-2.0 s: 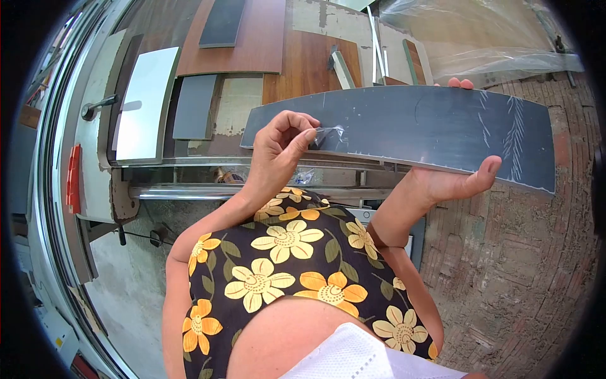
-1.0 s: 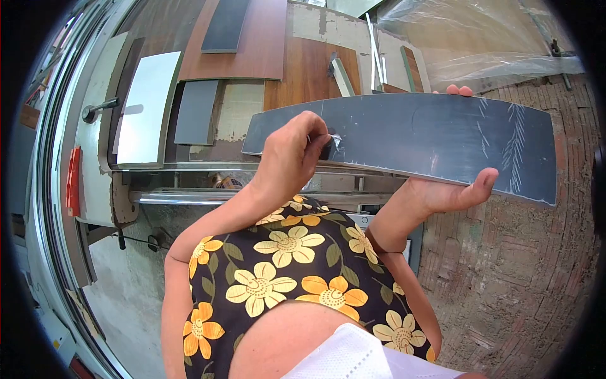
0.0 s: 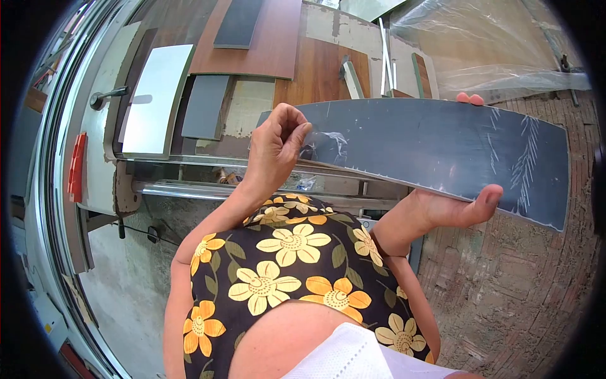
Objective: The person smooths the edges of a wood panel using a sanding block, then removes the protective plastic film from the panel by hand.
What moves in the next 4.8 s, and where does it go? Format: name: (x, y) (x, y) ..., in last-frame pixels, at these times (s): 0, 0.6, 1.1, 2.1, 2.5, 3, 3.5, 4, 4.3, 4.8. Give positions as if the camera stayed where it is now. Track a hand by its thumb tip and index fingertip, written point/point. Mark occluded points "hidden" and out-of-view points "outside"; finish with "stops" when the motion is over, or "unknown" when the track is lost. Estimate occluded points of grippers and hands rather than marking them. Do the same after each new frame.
long dark gray wood panel: (400, 139) (396, 136) (392, 131) (388, 133) (390, 133) (393, 136) (396, 138) (393, 137) (399, 137) (393, 137)
clear plastic film piece: (327, 141) (317, 139) (312, 137) (327, 124) (322, 117) (322, 122) (334, 122) (323, 112) (317, 110) (292, 122)
clear plastic film piece: (472, 150) (469, 147) (469, 137) (469, 142) (469, 142) (472, 146) stops
left hand: (306, 127)/(301, 128) (293, 128)/(287, 131) (253, 128)/(248, 113) (315, 120)/(312, 112) (312, 108)/(306, 110) (311, 118)/(312, 107) (326, 122)/(328, 109) (313, 100)/(311, 104) (305, 97)/(304, 102) (267, 114)/(270, 115)
right hand: (503, 185)/(494, 110) (505, 179)/(499, 111) (503, 169)/(494, 103) (509, 179)/(499, 99) (508, 184)/(489, 94) (508, 188)/(491, 95) (507, 192)/(493, 102) (511, 190)/(491, 98) (506, 188)/(493, 102) (506, 196)/(506, 108)

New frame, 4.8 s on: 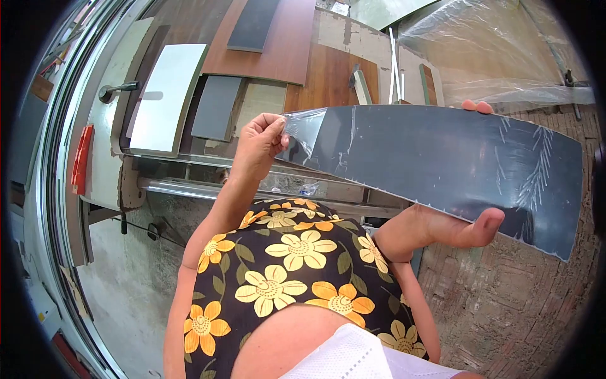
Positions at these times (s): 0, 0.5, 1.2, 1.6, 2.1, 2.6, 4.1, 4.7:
long dark gray wood panel: (407, 150) (397, 146) (373, 144) (371, 145) (377, 140) (369, 137) (401, 161) (492, 220)
clear plastic film piece: (305, 128) (289, 132) (266, 137) (254, 138) (264, 134) (269, 131) (243, 150) (211, 100)
clear plastic film piece: (480, 163) (479, 157) (469, 154) (474, 156) (476, 151) (469, 148) (519, 180) (549, 298)
left hand: (281, 119)/(283, 120) (254, 131)/(256, 132) (224, 143)/(224, 144) (205, 143)/(207, 144) (215, 126)/(223, 119) (263, 142)/(244, 150) (190, 145)/(179, 159) (182, 131)/(182, 128)
right hand: (509, 207)/(512, 126) (510, 200)/(512, 111) (511, 218)/(507, 103) (510, 251)/(522, 114) (509, 246)/(516, 110) (464, 227)/(459, 76) (527, 225)/(524, 158) (524, 293)/(552, 258)

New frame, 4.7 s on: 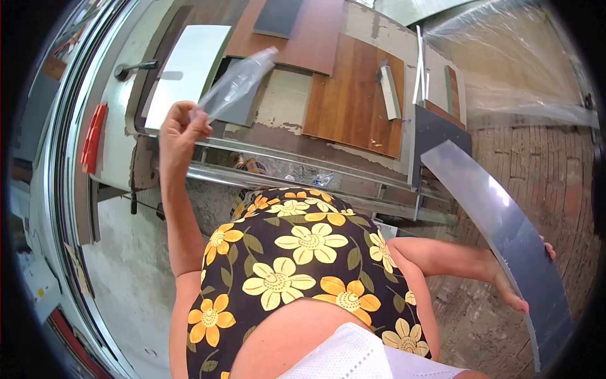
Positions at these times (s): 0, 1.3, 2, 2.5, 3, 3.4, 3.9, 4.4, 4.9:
long dark gray wood panel: (507, 232) (473, 217) (427, 165) (298, 117) (253, 137) (254, 142) (252, 149) stops
clear plastic film piece: (235, 83) (293, 102) (303, 76) stops
clear plastic film piece: (549, 317) (527, 282) (513, 190) (396, 94) (332, 99) (334, 100) (332, 102) (327, 100) (328, 98)
left hand: (203, 113)/(202, 110) (276, 125)/(278, 103) (300, 120)/(310, 125) (170, 153)/(178, 142) (143, 192)/(148, 164) (147, 213)/(144, 172) (155, 220)/(148, 180) stops
right hand: (528, 309)/(557, 278) (516, 314)/(541, 267) (515, 227)/(521, 163) (400, 96)/(380, 86) (324, 104)/(300, 110) (327, 107)/(301, 118) (323, 144)/(328, 136) (314, 130)/(317, 126) (309, 131)/(314, 130)

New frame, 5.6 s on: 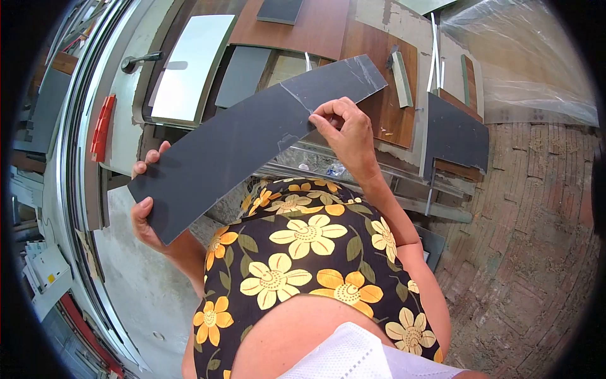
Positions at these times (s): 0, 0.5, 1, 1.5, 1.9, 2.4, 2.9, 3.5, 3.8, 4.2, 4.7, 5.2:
clear plastic film piece: (332, 84) (332, 85) (334, 85) (332, 84) (331, 80) (333, 83) (344, 77) (353, 74) (315, 87) (354, 73) (317, 86) (325, 87)
right hand: (313, 120)/(319, 113) (320, 120)/(325, 117) (330, 117)/(336, 113) (335, 104)/(340, 104) (313, 111)/(319, 110) (347, 90)/(348, 90) (286, 88)/(294, 84) (315, 77)/(319, 77) (319, 74)/(323, 78) (302, 86)/(312, 89) (317, 79)/(321, 83) (331, 72)/(329, 78)

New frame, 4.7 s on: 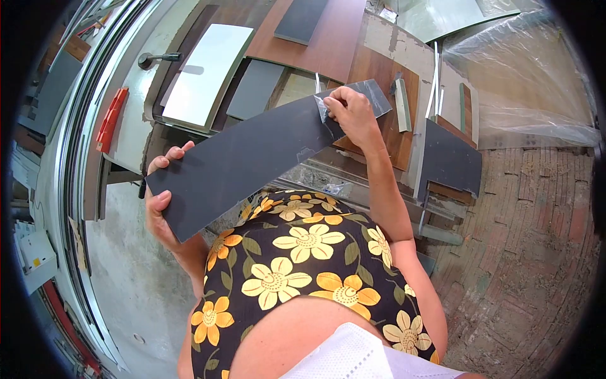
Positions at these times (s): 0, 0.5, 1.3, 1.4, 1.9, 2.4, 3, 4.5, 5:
long dark gray wood panel: (263, 147) (264, 149) (263, 156) (263, 155) (262, 152) (249, 163) (237, 174) (261, 180) (270, 186)
clear plastic film piece: (327, 106) (335, 108) (362, 97) (366, 98) (343, 107) (340, 112) (347, 115) (404, 125) (420, 137)
right hand: (327, 100)/(331, 103) (342, 94)/(339, 99) (326, 102)/(327, 93) (329, 100)/(330, 92) (351, 92)/(354, 82) (362, 93)/(365, 86) (375, 92)/(380, 88) (453, 110)/(457, 112) (470, 125)/(473, 128)

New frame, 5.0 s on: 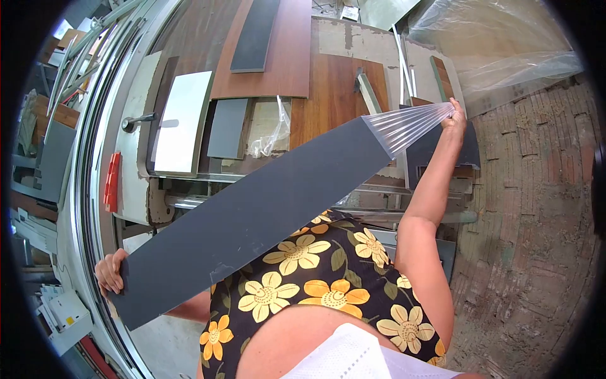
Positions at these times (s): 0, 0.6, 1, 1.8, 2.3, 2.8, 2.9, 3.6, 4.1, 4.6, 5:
long dark gray wood panel: (254, 213) (238, 223) (162, 222) (181, 251) (179, 250) (180, 246) (181, 241) (185, 225) (195, 191) (214, 187) (210, 192)
clear plastic film piece: (275, 133) (275, 133) (275, 133) (275, 133) (265, 148) (267, 146) (266, 144) (268, 130) (375, 200) (450, 208) (456, 208)
clear plastic film piece: (402, 125) (441, 134) (464, 148) (271, 101) (266, 126) (265, 127) (260, 127) (272, 125) (379, 200) (451, 209) (458, 209)
left hand: (100, 289)/(109, 291) (98, 314)/(107, 314) (97, 339)/(104, 335) (115, 360)/(124, 357) (112, 359)/(122, 354) (118, 365)/(123, 354) (116, 363)/(122, 351) (91, 332)/(100, 325) (76, 293)/(87, 288) (71, 265)/(84, 264) (74, 257)/(87, 257)
right hand: (449, 96)/(453, 98) (472, 111)/(470, 111) (499, 113)/(495, 107) (274, 94)/(273, 91) (276, 155)/(271, 129) (278, 146)/(278, 138) (275, 143)/(276, 136) (287, 131)/(287, 121) (391, 194)/(389, 197) (457, 219)/(459, 217) (467, 218)/(468, 215)

